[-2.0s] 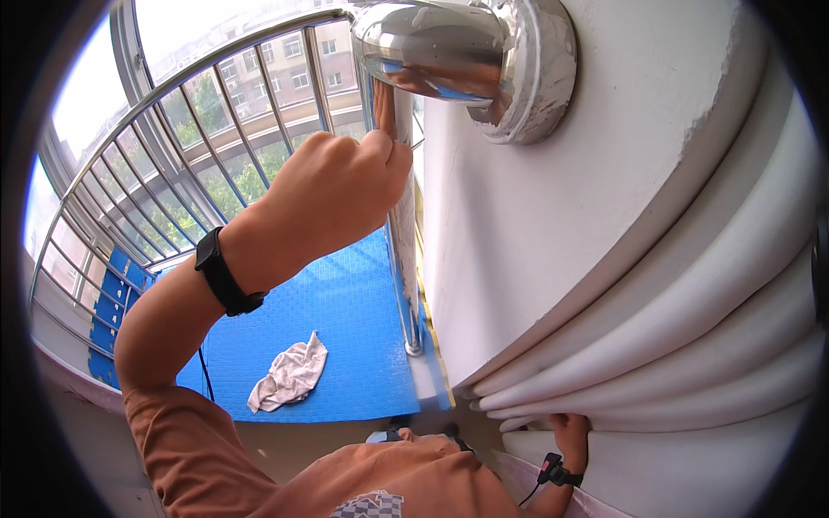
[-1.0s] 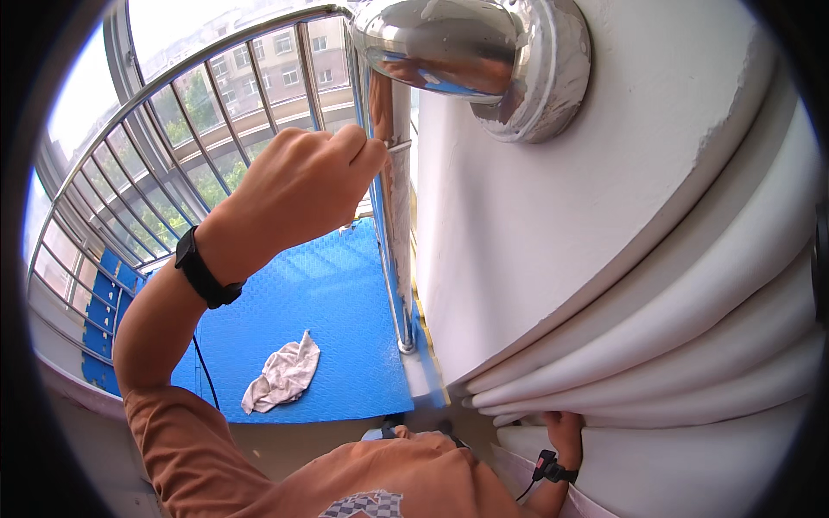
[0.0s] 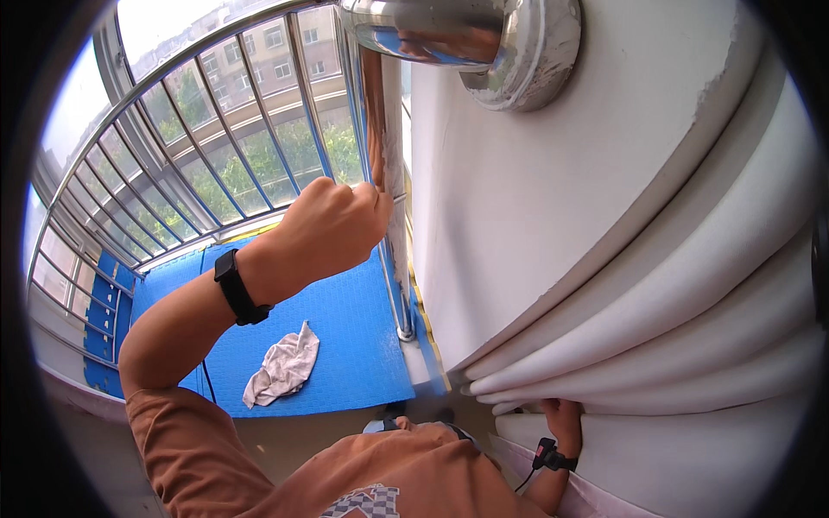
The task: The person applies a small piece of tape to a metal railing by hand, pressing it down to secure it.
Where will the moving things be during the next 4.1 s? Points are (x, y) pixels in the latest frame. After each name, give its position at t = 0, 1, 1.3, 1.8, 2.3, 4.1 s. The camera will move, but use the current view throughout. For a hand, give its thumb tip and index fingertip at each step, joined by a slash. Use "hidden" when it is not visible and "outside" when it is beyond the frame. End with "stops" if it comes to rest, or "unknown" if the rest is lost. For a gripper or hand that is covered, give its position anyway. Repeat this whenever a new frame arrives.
small silver blade-like strip: (398, 198) (383, 190) (378, 175) (400, 203) (391, 324) (453, 340)
left hand: (363, 197)/(350, 206) (370, 206)/(356, 217) (373, 198)/(357, 211) (393, 219)/(377, 230) (387, 332)/(376, 345) (298, 420)/(319, 418)
right hand: (545, 399)/(550, 392) (546, 391)/(552, 378) (541, 388)/(547, 375) (536, 396)/(540, 387) (456, 437)/(451, 427) (448, 347)/(445, 343)

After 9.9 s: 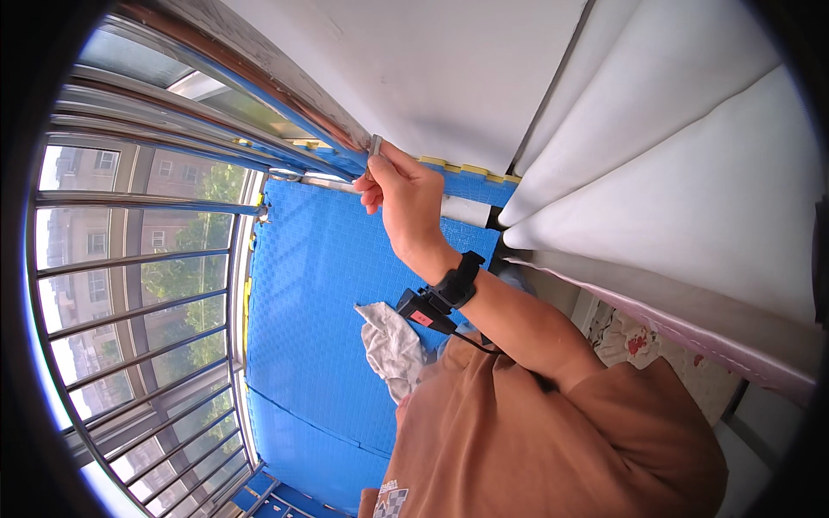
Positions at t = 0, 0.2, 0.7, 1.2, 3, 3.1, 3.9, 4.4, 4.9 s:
small silver blade-like strip: (373, 148) (376, 159) (374, 149) (381, 148) (371, 139) (385, 135) (376, 159) (378, 159) (368, 146)
right hand: (378, 156)/(362, 151) (384, 159)/(370, 149) (380, 156)/(363, 143) (390, 155)/(377, 143) (390, 140)/(373, 129) (392, 140)/(375, 129) (381, 166)/(367, 153) (376, 164)/(373, 151) (366, 156)/(358, 143)

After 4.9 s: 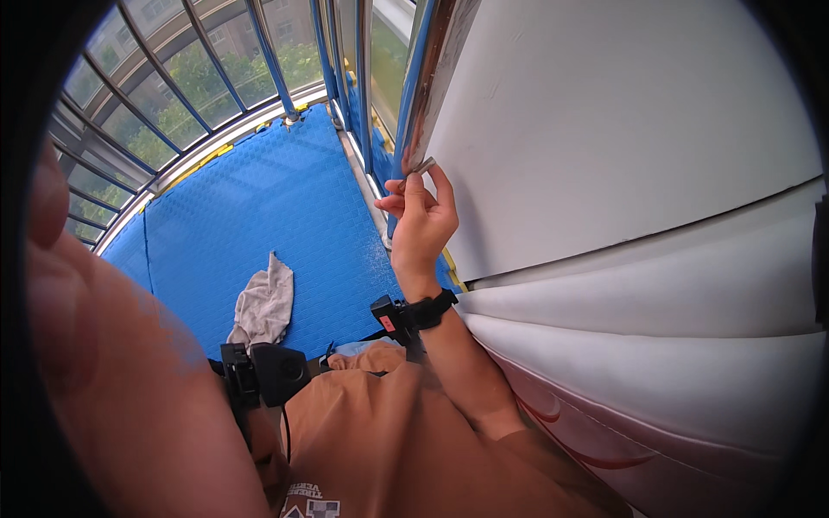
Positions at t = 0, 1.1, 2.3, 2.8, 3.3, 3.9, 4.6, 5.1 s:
small silver blade-like strip: (421, 170) (426, 176) (419, 183) (421, 180) (422, 184) (433, 168) (436, 173) (439, 176)
right hand: (414, 173)/(418, 160) (418, 173)/(425, 171) (422, 178)/(423, 180) (424, 174)/(421, 176) (424, 176)/(424, 178) (429, 164)/(433, 165) (432, 167)/(433, 172) (435, 172)/(438, 176)

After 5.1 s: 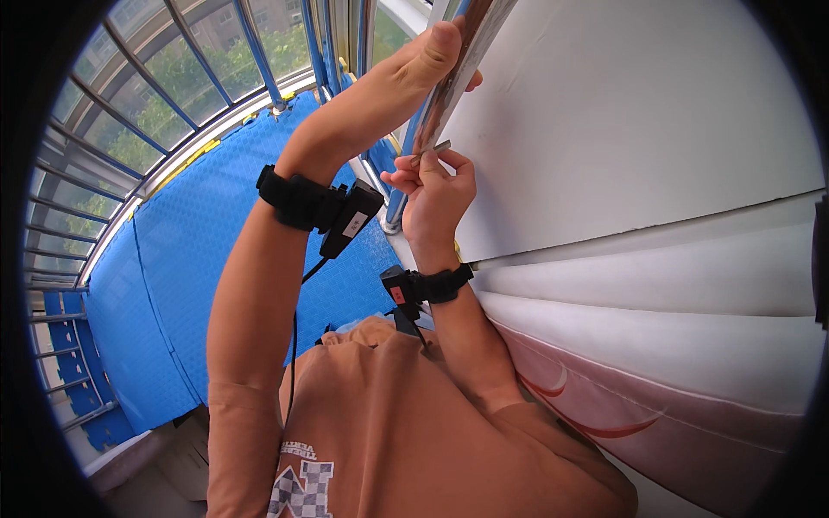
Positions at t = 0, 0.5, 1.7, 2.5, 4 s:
small silver blade-like strip: (435, 150) (438, 158) (446, 151) (454, 131) (401, 209)
left hand: (446, 43)/(477, 71) (461, 75)/(480, 72) (464, 74)/(466, 76) (414, 178)/(414, 143) (382, 210)/(390, 222)
right hand: (431, 147)/(434, 150) (436, 155)/(437, 157) (442, 150)/(444, 151) (451, 131)/(456, 130) (416, 197)/(411, 216)

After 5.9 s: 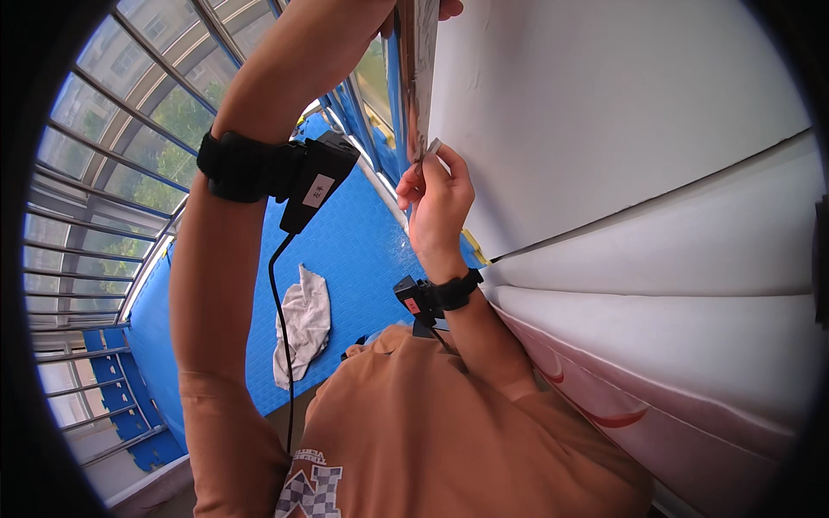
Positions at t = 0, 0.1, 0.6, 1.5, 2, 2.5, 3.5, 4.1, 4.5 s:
small silver blade-like strip: (430, 150) (450, 146) (446, 154) (446, 147) (443, 153) (437, 155) (447, 144) (443, 141) (437, 149)

